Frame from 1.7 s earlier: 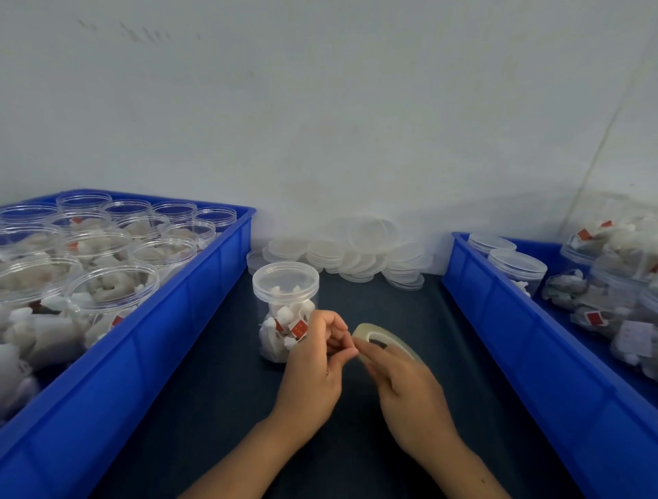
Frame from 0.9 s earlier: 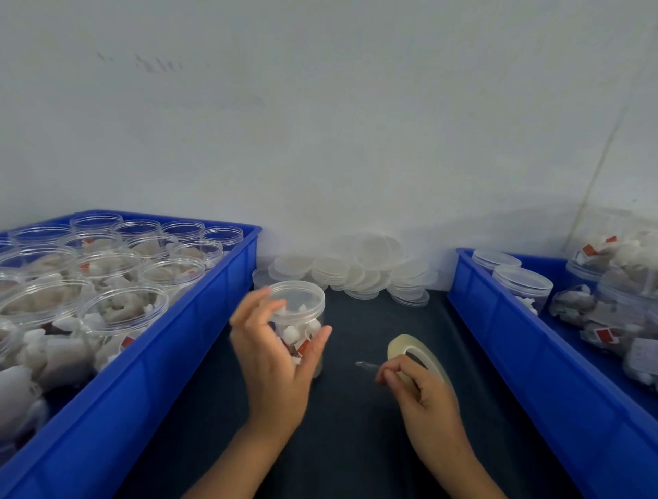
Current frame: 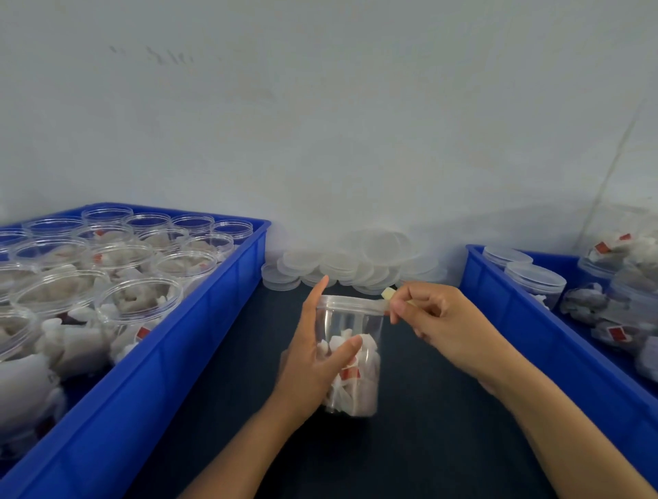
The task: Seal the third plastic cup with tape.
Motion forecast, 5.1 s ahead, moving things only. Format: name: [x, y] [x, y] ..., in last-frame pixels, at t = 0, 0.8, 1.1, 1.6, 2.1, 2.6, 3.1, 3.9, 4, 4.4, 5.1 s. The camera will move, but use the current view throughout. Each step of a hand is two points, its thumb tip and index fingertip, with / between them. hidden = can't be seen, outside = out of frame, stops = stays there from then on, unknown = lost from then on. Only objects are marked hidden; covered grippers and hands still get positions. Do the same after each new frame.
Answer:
clear lidded plastic cup of tea bags: [351, 356] [352, 357] [355, 357] [355, 359] [355, 358] [353, 357] [344, 360] [327, 354] [327, 354] [330, 358] [335, 366]
roll of clear tape: [403, 301] [398, 311] [396, 310] [391, 314] [392, 315] [393, 313] [394, 295] [404, 354] [407, 357] [396, 323] hidden
left hand: [366, 340]/[332, 274] [347, 310]/[349, 314] [347, 309]/[348, 314] [347, 310]/[346, 319] [348, 308]/[344, 317] [343, 315]/[324, 298] [362, 322]/[339, 307] [348, 327]/[326, 301] [348, 326]/[326, 301] [351, 327]/[331, 302] [351, 333]/[330, 306]
right hand: [386, 299]/[390, 324] [365, 299]/[374, 325] [365, 296]/[371, 321] [362, 301]/[364, 317] [363, 302]/[368, 321] [362, 299]/[367, 320] [364, 307]/[359, 316] [371, 322]/[390, 332] [372, 323]/[386, 363] [383, 313]/[401, 339] [372, 315]/[358, 292]

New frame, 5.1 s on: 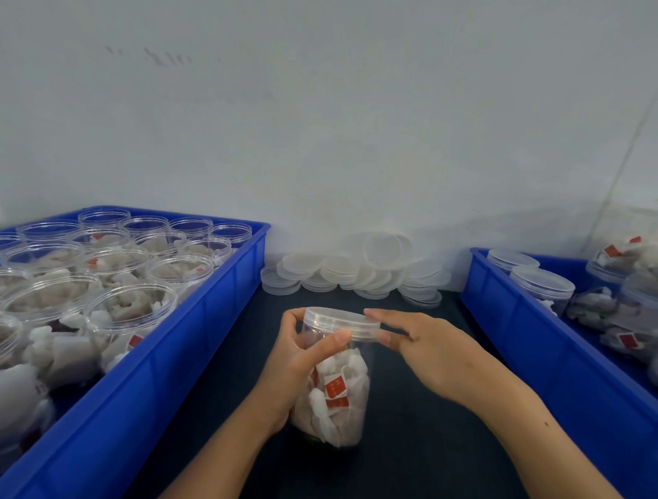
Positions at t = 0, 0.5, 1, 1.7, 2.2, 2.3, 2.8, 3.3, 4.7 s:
clear lidded plastic cup of tea bags: [334, 377] [334, 370] [328, 369] [332, 376] [334, 374] [336, 369] [331, 370] [324, 367] [338, 366]
roll of clear tape: hidden hidden [432, 391] hidden hidden hidden hidden [398, 345] hidden
left hand: [351, 343]/[330, 313] [319, 309]/[323, 299] [365, 325]/[327, 311] [354, 337]/[344, 320] [346, 326]/[323, 318] [341, 317]/[333, 321] [375, 330]/[320, 312] [353, 321]/[316, 310] [345, 320]/[325, 301]
right hand: [373, 323]/[358, 299] [372, 317]/[360, 300] [364, 323]/[366, 297] [373, 330]/[353, 307] [372, 323]/[353, 305] [373, 321]/[354, 308] [369, 318]/[357, 296] [369, 322]/[369, 292] [371, 316]/[359, 312]

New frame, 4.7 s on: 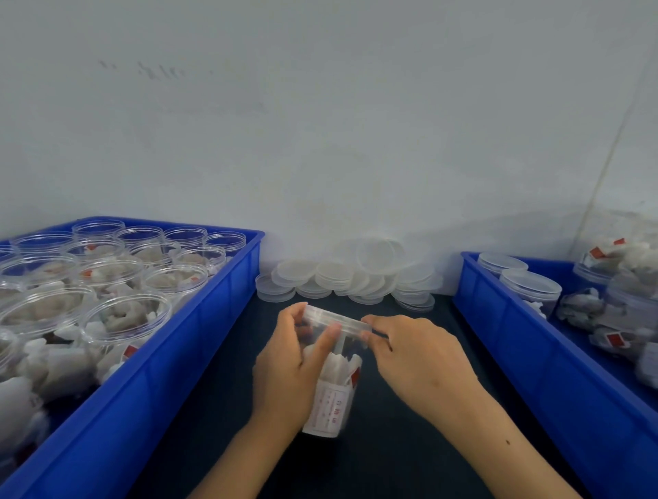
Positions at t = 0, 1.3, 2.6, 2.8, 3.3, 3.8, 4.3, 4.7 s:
clear lidded plastic cup of tea bags: [331, 371] [329, 380] [325, 382] [327, 380] [318, 377] [320, 383] [324, 385] [325, 376]
roll of clear tape: hidden [399, 353] [393, 352] [396, 357] [400, 361] [405, 365] stops
left hand: [337, 326]/[318, 308] [353, 339]/[333, 326] [332, 345]/[325, 325] [333, 334]/[332, 329] [345, 340]/[314, 308] [341, 346]/[324, 312] [338, 346]/[325, 318] [340, 326]/[324, 301]
right hand: [363, 322]/[351, 318] [365, 332]/[355, 312] [357, 330]/[350, 306] [360, 329]/[350, 309] [357, 331]/[348, 297] [360, 336]/[350, 310] [357, 334]/[338, 331] [352, 333]/[343, 341]

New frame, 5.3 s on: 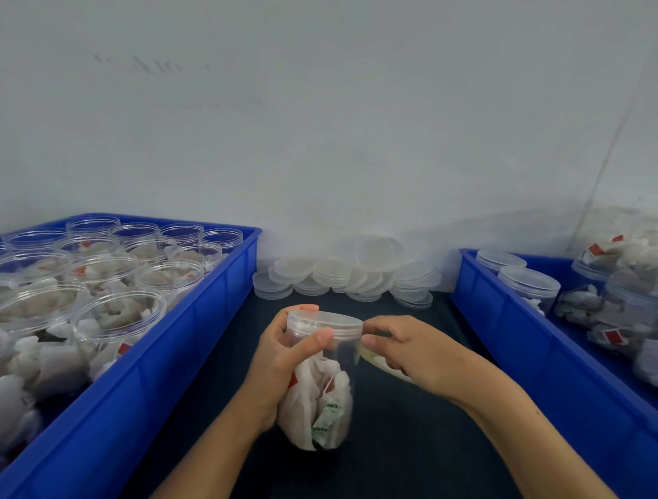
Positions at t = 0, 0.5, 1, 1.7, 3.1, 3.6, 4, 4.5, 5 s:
clear lidded plastic cup of tea bags: [319, 380] [320, 384] [326, 373] [308, 374] [311, 378] [316, 380] [321, 369] [307, 373] [310, 375]
roll of clear tape: [397, 364] hidden hidden [387, 363] hidden [383, 353] [377, 361] [371, 348] [379, 331]
left hand: [334, 343]/[323, 310] [332, 345]/[319, 321] [330, 317]/[323, 315] [321, 321]/[320, 321] [320, 330]/[325, 319] [316, 334]/[318, 315] [349, 349]/[317, 295] [324, 349]/[319, 308] [328, 356]/[324, 311]
right hand: [356, 335]/[344, 332] [354, 333]/[342, 307] [354, 320]/[350, 316] [351, 336]/[350, 314] [358, 327]/[350, 313] [353, 330]/[332, 326] [355, 328]/[344, 336] [353, 330]/[370, 365] [376, 334]/[374, 346]

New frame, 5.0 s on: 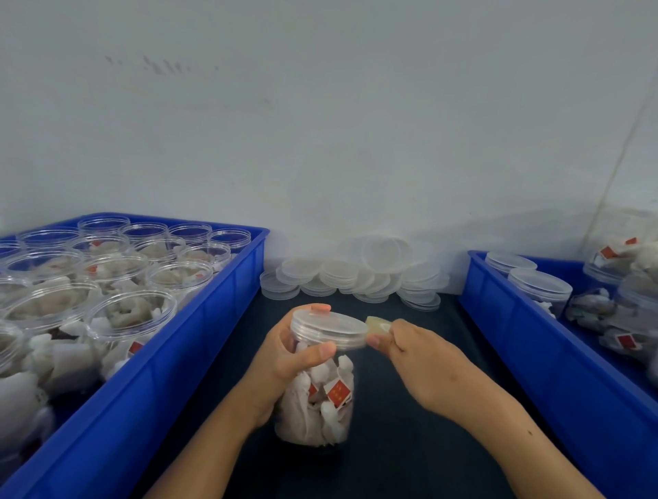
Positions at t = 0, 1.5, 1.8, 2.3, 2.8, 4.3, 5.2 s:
clear lidded plastic cup of tea bags: [320, 377] [319, 363] [323, 364] [336, 360] [332, 360] [333, 362] [328, 374]
roll of clear tape: [389, 332] [384, 346] hidden hidden hidden hidden [403, 348]
left hand: [338, 357]/[333, 312] [362, 340]/[321, 298] [368, 346]/[324, 301] [387, 354]/[335, 299] [381, 350]/[330, 301] [382, 362]/[337, 307] [371, 353]/[325, 311]
right hand: [386, 336]/[385, 348] [366, 334]/[378, 361] [365, 330]/[378, 356] [381, 340]/[384, 359] [384, 346]/[376, 354] [383, 355]/[380, 362] [380, 335]/[389, 360]

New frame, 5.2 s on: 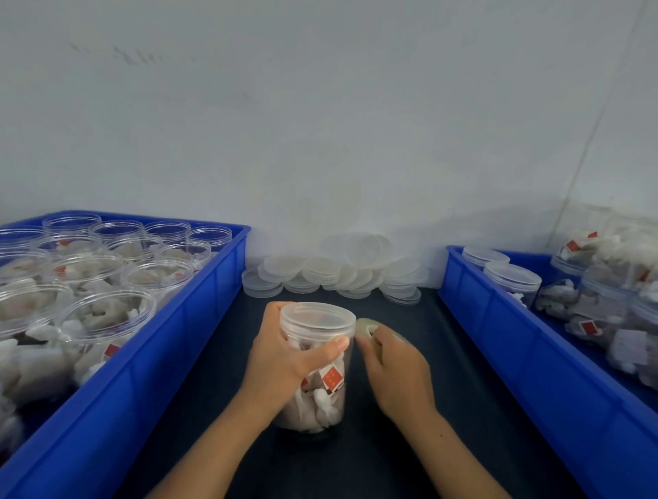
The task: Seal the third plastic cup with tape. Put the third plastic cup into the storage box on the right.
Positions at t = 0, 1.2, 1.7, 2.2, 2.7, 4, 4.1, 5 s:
clear lidded plastic cup of tea bags: [314, 368] [322, 370] [322, 370] [326, 371] [434, 329] [560, 320] [561, 322] [576, 317]
roll of clear tape: [387, 341] [391, 367] stops
left hand: [356, 346]/[310, 307] [339, 355]/[319, 313] [326, 344]/[322, 317] [342, 355]/[321, 312] [462, 318]/[414, 272] [556, 322]/[506, 282] [554, 322]/[506, 284] [447, 277]/[430, 280]
right hand: [364, 329]/[373, 353] [355, 322]/[330, 304] [361, 322]/[333, 305] [355, 325]/[337, 303] [446, 285]/[424, 275] [555, 298]/[547, 301] [555, 299]/[551, 304] [445, 272]/[440, 258]

